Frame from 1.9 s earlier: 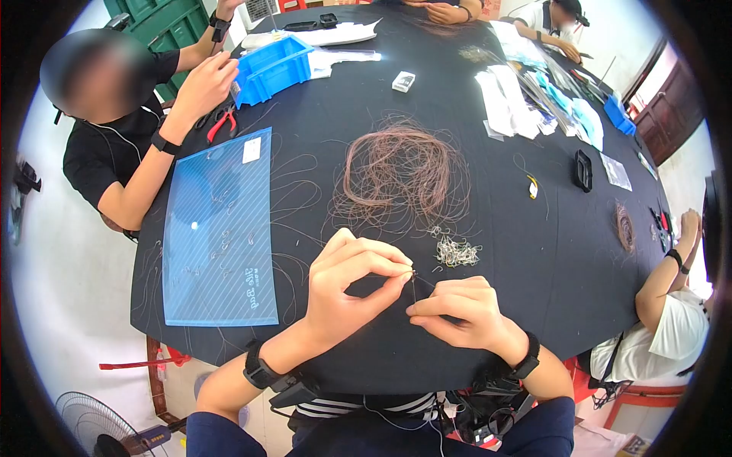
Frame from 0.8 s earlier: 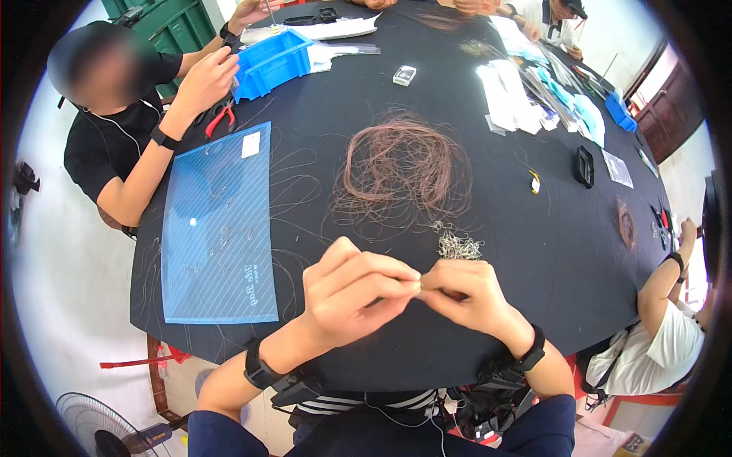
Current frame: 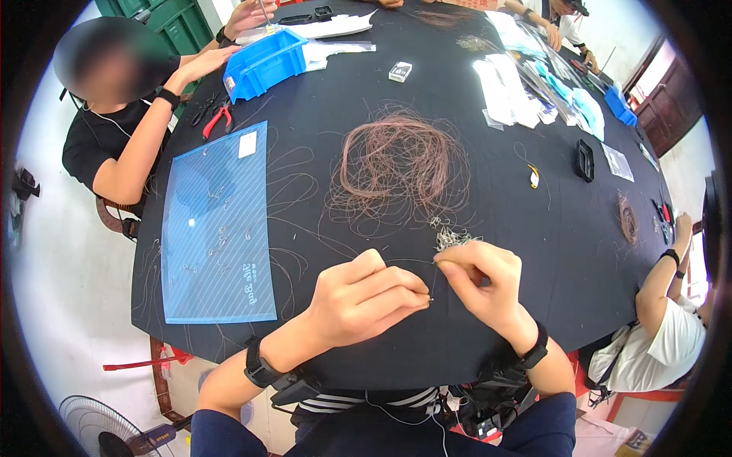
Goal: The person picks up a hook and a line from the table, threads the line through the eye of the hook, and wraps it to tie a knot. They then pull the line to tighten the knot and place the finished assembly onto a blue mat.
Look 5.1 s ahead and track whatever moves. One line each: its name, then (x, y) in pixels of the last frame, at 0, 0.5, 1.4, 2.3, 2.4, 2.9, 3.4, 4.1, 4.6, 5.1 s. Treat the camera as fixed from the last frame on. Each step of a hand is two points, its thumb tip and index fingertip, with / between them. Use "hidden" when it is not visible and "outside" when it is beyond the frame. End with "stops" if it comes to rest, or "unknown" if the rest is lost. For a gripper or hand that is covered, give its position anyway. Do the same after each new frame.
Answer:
small metal fishing hook: (430, 299) (414, 270) (410, 269) (431, 312) (428, 305) (417, 276) (431, 307) (418, 276) (433, 313) (419, 277)
thin brown fishing line: (432, 278) (437, 271) (425, 286) (427, 287) (419, 287) (415, 293) (433, 285) (415, 294) (427, 289) (417, 294)
left hand: (419, 301)/(418, 298) (397, 273)/(402, 273) (392, 271)/(396, 271) (418, 314)/(421, 313) (415, 306)/(417, 304) (404, 279)/(405, 278) (413, 309)/(415, 308) (403, 276)/(404, 274) (423, 315)/(423, 310) (404, 280)/(404, 276)
right hand: (442, 267)/(443, 261) (467, 276)/(469, 275) (445, 305)/(448, 306) (429, 276)/(431, 267) (422, 285)/(423, 278) (418, 323)/(415, 317) (438, 275)/(438, 268) (418, 325)/(416, 322) (429, 274)/(430, 272) (421, 319)/(420, 315)

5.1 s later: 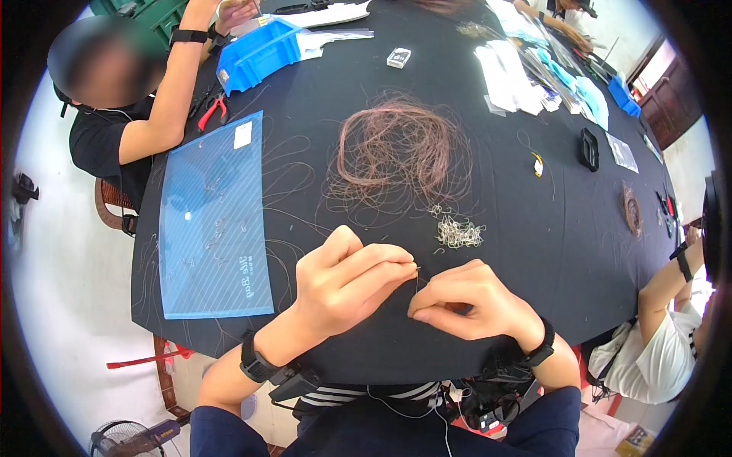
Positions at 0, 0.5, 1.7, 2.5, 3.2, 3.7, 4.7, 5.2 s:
small metal fishing hook: (417, 268) (424, 284) (415, 267) (412, 266) (412, 266) (407, 261) (408, 254) (420, 286)
thin brown fishing line: (416, 287) (424, 282) (416, 287) (409, 285) (412, 287) (409, 283) (429, 273) (430, 267)
left hand: (402, 271)/(402, 268) (412, 288)/(413, 283) (404, 268)/(401, 268) (396, 264)/(397, 267) (402, 264)/(393, 268) (398, 256)/(392, 259) (400, 252)/(393, 258) (414, 284)/(405, 283)
right hand: (420, 313)/(419, 309) (414, 286)/(416, 282) (417, 324)/(419, 322) (414, 317)/(408, 314) (418, 324)/(417, 321) (421, 315)/(421, 313) (457, 294)/(450, 299) (445, 240)/(438, 247)

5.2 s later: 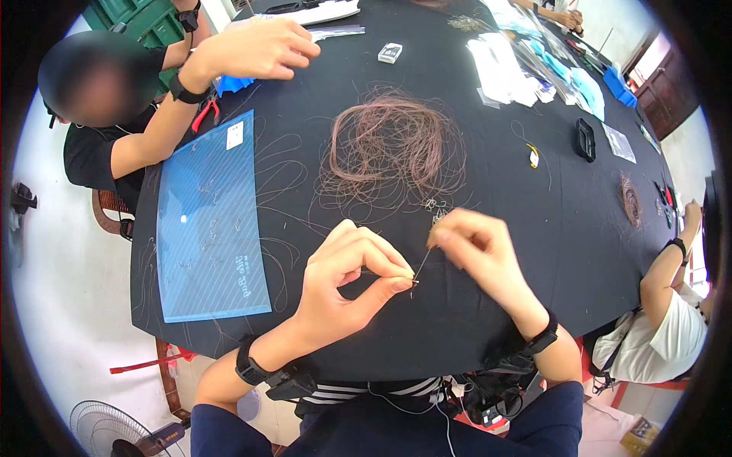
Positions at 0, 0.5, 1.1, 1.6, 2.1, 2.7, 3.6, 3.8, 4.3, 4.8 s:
small metal fishing hook: (413, 282) (393, 247) (397, 254) (408, 273) (411, 276) (410, 278) (419, 281) (410, 270) stops
thin brown fishing line: (423, 263) (402, 283) (434, 253) (416, 277) (413, 280) (414, 280) (426, 280) (424, 276) (418, 262) (417, 261)
left hand: (407, 280)/(398, 280) (388, 246)/(381, 250) (391, 254)/(383, 258) (399, 269)/(393, 268) (402, 272)/(397, 271) (396, 275)/(395, 272) (407, 279)/(407, 274) (401, 271)/(398, 265) stops
right hand: (438, 234)/(432, 242) (422, 329)/(417, 330) (490, 191)/(474, 203) (431, 257)/(411, 256) (422, 283)/(418, 283) (423, 281)/(420, 278) (444, 261)/(438, 282) (472, 264)/(454, 285) (422, 265)/(427, 251) (425, 263)/(427, 253)

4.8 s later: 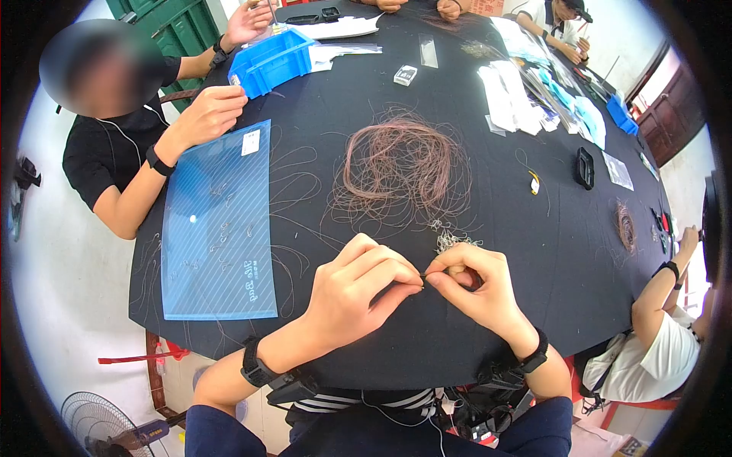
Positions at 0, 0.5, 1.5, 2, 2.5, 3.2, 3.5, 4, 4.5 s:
small metal fishing hook: (423, 282) (417, 277) (429, 313) (428, 311) (419, 295) (417, 286) (421, 295) stops
thin brown fishing line: (424, 276) (433, 271) (438, 310) (436, 304) (426, 285) (427, 279) (423, 296) stops
left hand: (413, 285)/(412, 282) (407, 278)/(405, 274) (422, 317)/(419, 307) (422, 315)/(417, 307) (411, 293)/(407, 292) (406, 287)/(401, 286) (410, 296)/(407, 293) stops
right hand: (432, 279)/(435, 270) (447, 262)/(452, 260) (446, 309)/(447, 302) (442, 300)/(442, 291) (437, 275)/(426, 270) (439, 275)/(433, 271) (423, 304)/(418, 292) (429, 299)/(429, 295) (429, 298)/(426, 291)

